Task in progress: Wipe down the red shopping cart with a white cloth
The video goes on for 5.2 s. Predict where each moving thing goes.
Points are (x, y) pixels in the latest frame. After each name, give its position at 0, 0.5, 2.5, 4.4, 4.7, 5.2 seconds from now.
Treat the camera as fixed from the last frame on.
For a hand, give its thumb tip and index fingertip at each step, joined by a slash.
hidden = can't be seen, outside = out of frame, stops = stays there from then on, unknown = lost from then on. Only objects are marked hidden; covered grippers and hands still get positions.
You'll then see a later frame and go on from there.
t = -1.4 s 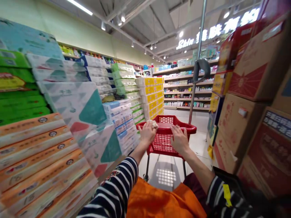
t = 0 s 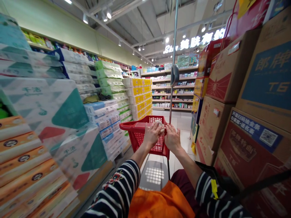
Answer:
white cloth: (160, 126) (155, 126) (129, 124) (148, 124) (153, 127) (148, 127)
left hand: (159, 132)/(161, 126) (154, 132)/(156, 126) (133, 127)/(135, 122) unknown

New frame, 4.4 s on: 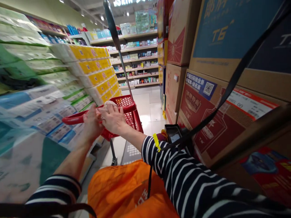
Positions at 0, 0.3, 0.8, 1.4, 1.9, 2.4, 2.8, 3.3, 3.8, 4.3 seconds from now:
red shopping cart: (116, 120) (113, 120) (119, 118) (121, 118) (126, 116) (121, 118) (118, 121) stops
white cloth: (108, 107) (115, 108) (109, 110) (119, 107) (132, 100) (124, 107) (133, 104) (137, 102) (141, 99) (131, 108)
right hand: (102, 118)/(100, 109) (117, 113)/(115, 109) (111, 118)/(106, 112) (125, 111)/(119, 107) (135, 103)/(131, 99) (129, 110)/(121, 108) (137, 105)/(131, 106) (138, 107)/(135, 103) (141, 100)/(139, 98) (134, 109)/(131, 108)

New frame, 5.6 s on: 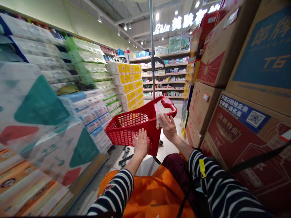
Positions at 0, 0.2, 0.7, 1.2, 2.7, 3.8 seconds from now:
red shopping cart: (139, 128) (139, 129) (138, 129) (138, 128) (141, 127) (145, 127)
white cloth: (159, 119) (155, 129) (155, 122) (147, 124) (132, 136) (110, 136)
left hand: (145, 144)/(146, 132) (148, 146)/(149, 134) (145, 144)/(145, 131) (140, 142)/(139, 131) (125, 149)/(125, 137) (106, 152)/(105, 142)
right hand: (162, 126)/(157, 121) (158, 134)/(153, 130) (158, 128)/(153, 123) (151, 130)/(146, 125) (133, 140)/(129, 137) (111, 142)/(108, 138)

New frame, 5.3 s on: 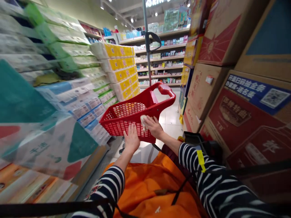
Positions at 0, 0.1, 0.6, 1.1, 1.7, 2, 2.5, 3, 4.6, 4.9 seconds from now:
white cloth: (143, 121) (151, 111) (150, 118) (148, 129) (137, 129) (130, 118) (119, 119) (109, 123) (145, 116) (153, 109)
right hand: (148, 127)/(143, 123) (154, 119)/(148, 113) (154, 124)/(149, 119) (148, 130)/(144, 126) (138, 131)/(133, 127) (132, 122)/(127, 118) (122, 124)/(116, 120) (112, 128)/(107, 125) (148, 116)/(145, 114) (156, 113)/(151, 108)

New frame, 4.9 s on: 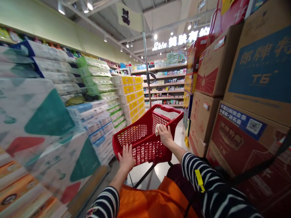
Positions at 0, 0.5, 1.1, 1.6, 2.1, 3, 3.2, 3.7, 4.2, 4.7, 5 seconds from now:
red shopping cart: (145, 139) (147, 137) (148, 137) (148, 137) (148, 133) (146, 134) (145, 134) (147, 135) (151, 133) (149, 134) (148, 134)
white cloth: (158, 129) (151, 134) (144, 140) (148, 139) (149, 141) (147, 154) (137, 154) (132, 156) (143, 155) stops
left hand: (131, 159)/(130, 146) (135, 159)/(132, 147) (137, 162)/(131, 149) (136, 165)/(133, 152) (138, 165)/(137, 151) (145, 154)/(147, 150) (136, 156)/(140, 151) (132, 155)/(135, 151) (142, 155)/(144, 151) stops
right hand: (161, 133)/(157, 128) (153, 138)/(150, 134) (146, 143)/(144, 140) (152, 142)/(149, 138) (153, 146)/(149, 141) (151, 150)/(147, 143) (152, 152)/(147, 144) (149, 158)/(144, 150) (158, 151)/(157, 145) (165, 148)/(164, 141) (165, 148)/(164, 142)

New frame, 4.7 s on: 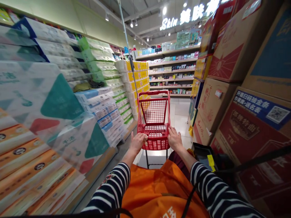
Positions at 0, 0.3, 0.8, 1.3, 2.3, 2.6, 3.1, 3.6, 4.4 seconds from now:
red shopping cart: (154, 121) (152, 121) (153, 123) (149, 124) (145, 123) stops
white cloth: (145, 138) (147, 138) (151, 141) (164, 135) (150, 143) (141, 143) (134, 142) (135, 144) (146, 142)
left hand: (145, 139)/(148, 136) (146, 139)/(148, 136) (149, 142)/(151, 137) (161, 142)/(163, 134) (149, 143)/(151, 138) (140, 143)/(142, 138) (132, 144)/(135, 138) (132, 144)/(136, 138) (143, 143)/(146, 137)
right hand: (169, 135)/(168, 128) (169, 135)/(168, 129) (169, 135)/(170, 130) (166, 140)/(166, 131) (153, 138)/(153, 134) (152, 138)/(151, 134) (153, 141)/(152, 135) (153, 142)/(151, 136) unknown

